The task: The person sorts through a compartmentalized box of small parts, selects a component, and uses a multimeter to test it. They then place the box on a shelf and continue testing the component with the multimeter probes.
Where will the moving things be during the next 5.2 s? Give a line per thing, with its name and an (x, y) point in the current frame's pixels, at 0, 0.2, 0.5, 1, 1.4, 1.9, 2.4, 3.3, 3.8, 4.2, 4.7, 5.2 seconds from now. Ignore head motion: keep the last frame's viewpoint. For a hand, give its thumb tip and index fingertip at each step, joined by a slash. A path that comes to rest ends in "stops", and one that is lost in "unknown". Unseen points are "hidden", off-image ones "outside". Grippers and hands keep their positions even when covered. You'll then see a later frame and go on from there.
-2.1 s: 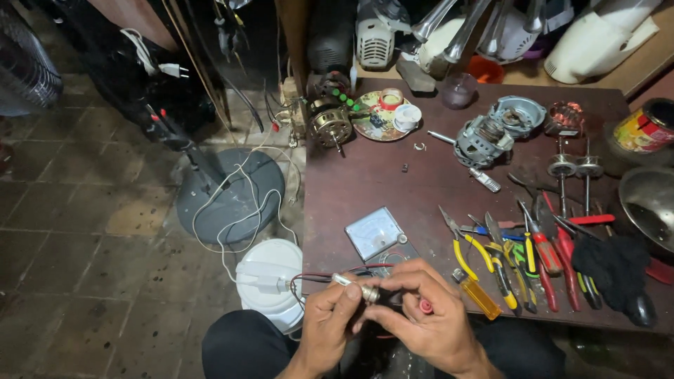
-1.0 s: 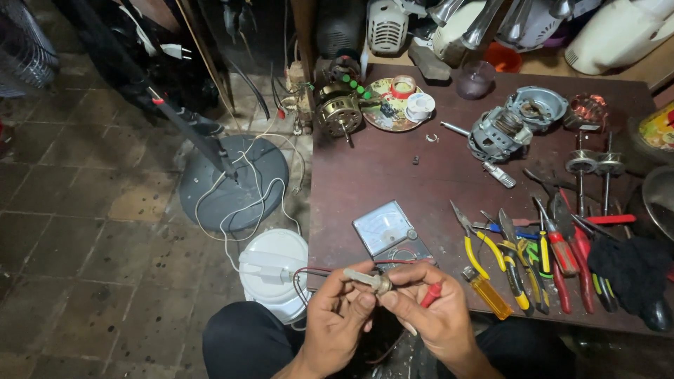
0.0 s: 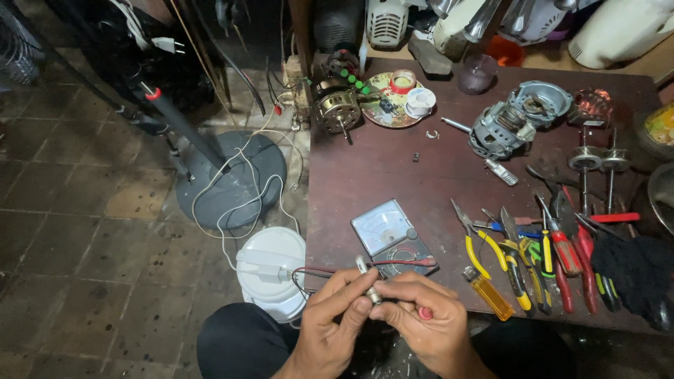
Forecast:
small LED bulb with metal base: (368, 280) (365, 275) (341, 263) (355, 271) (357, 272) (355, 271) (354, 273) (354, 273) (365, 276) (371, 274) (368, 277) (364, 275)
red multimeter probe: (423, 313) (418, 316) (408, 313) (392, 307) (395, 305) (394, 301) (390, 301) (393, 301) (404, 299) (414, 301) (411, 307) (410, 307)
left hand: (366, 303)/(372, 272) (362, 296)/(372, 275) (338, 280)/(346, 258) (346, 284)/(356, 266) (348, 286)/(354, 270) (347, 285)/(356, 267) (343, 283)/(353, 267) (347, 286)/(356, 263) (357, 294)/(361, 265) (364, 302)/(360, 275) (363, 298)/(367, 272) (363, 299)/(366, 273)
right hand: (372, 314)/(377, 287) (372, 310)/(376, 286) (400, 308)/(386, 297) (368, 303)/(367, 292) (367, 299)/(367, 291) (367, 297)/(366, 288) (361, 296)/(363, 288) (370, 296)/(366, 285) (372, 299)/(372, 274) (373, 298)/(380, 272) (376, 302)/(379, 270) (395, 300)/(374, 272)

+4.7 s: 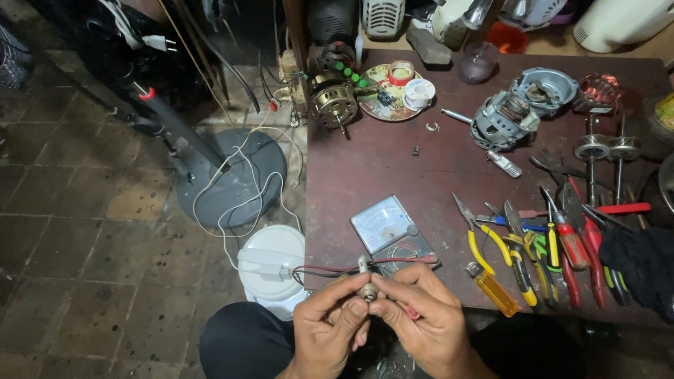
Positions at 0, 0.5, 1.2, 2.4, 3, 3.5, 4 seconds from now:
right hand: (375, 307)/(378, 274) (394, 306)/(373, 276) (382, 307)/(374, 275) (382, 306)/(374, 276) (380, 306)/(375, 278) (378, 311)/(377, 284) (378, 311)/(376, 286)

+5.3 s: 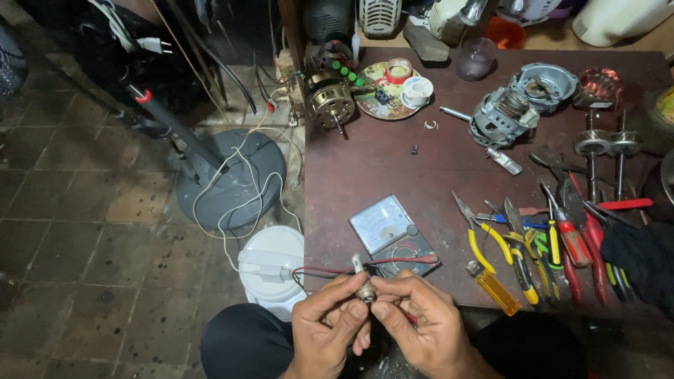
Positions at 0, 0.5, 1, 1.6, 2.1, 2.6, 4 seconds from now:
left hand: (361, 306)/(361, 273) (351, 292)/(362, 280) (367, 303)/(372, 272) (360, 295)/(367, 271) stops
right hand: (380, 308)/(374, 284) (369, 308)/(372, 283) (372, 299)/(372, 275) (402, 303)/(376, 267) (378, 303)/(373, 287) (374, 305)/(371, 293) (372, 310)/(377, 294)

